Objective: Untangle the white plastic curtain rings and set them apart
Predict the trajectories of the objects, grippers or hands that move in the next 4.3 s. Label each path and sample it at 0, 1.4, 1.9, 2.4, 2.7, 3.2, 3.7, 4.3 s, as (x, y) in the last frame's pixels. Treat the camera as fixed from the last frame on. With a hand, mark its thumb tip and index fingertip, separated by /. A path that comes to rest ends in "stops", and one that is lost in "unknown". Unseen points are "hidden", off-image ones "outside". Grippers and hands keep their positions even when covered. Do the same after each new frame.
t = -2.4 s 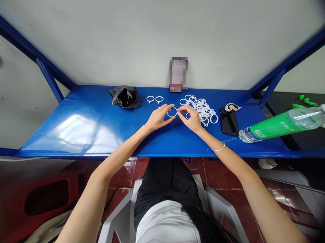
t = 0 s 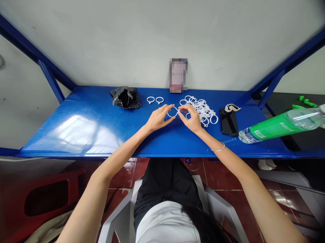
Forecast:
right hand: (179, 112)/(177, 110) (179, 113)/(180, 112) (180, 112)/(179, 113) (179, 112)/(177, 110) (179, 112)/(177, 111) (177, 115)/(174, 113) (176, 115)/(174, 115) (176, 116)/(175, 116)

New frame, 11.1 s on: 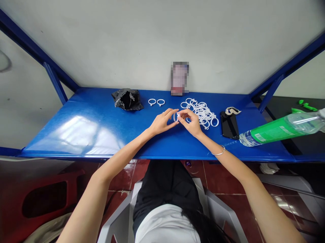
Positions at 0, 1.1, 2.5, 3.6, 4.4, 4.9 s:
left hand: (179, 122)/(179, 111) (178, 120)/(175, 109) (176, 117)/(177, 115) (176, 118)/(177, 118) (175, 118)/(176, 117) (179, 122)/(179, 110)

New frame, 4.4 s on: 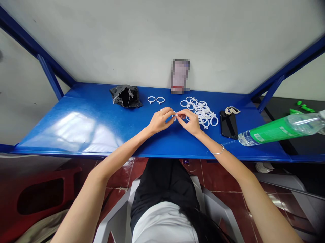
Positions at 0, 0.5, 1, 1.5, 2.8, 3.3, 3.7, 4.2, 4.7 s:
white plastic curtain ring: (174, 117) (175, 115) (174, 116) (174, 115) (173, 116) (173, 112) stops
left hand: (175, 116)/(175, 115) (178, 121)/(179, 109) (178, 120)/(178, 111) (178, 119)/(176, 109) (177, 120)/(176, 110) (176, 117)/(175, 106) (176, 117)/(173, 112) (177, 116)/(175, 105) (176, 114)/(177, 104)
right hand: (177, 116)/(175, 116) (178, 115)/(178, 116) (179, 116)/(177, 116) (180, 114)/(178, 114) stops

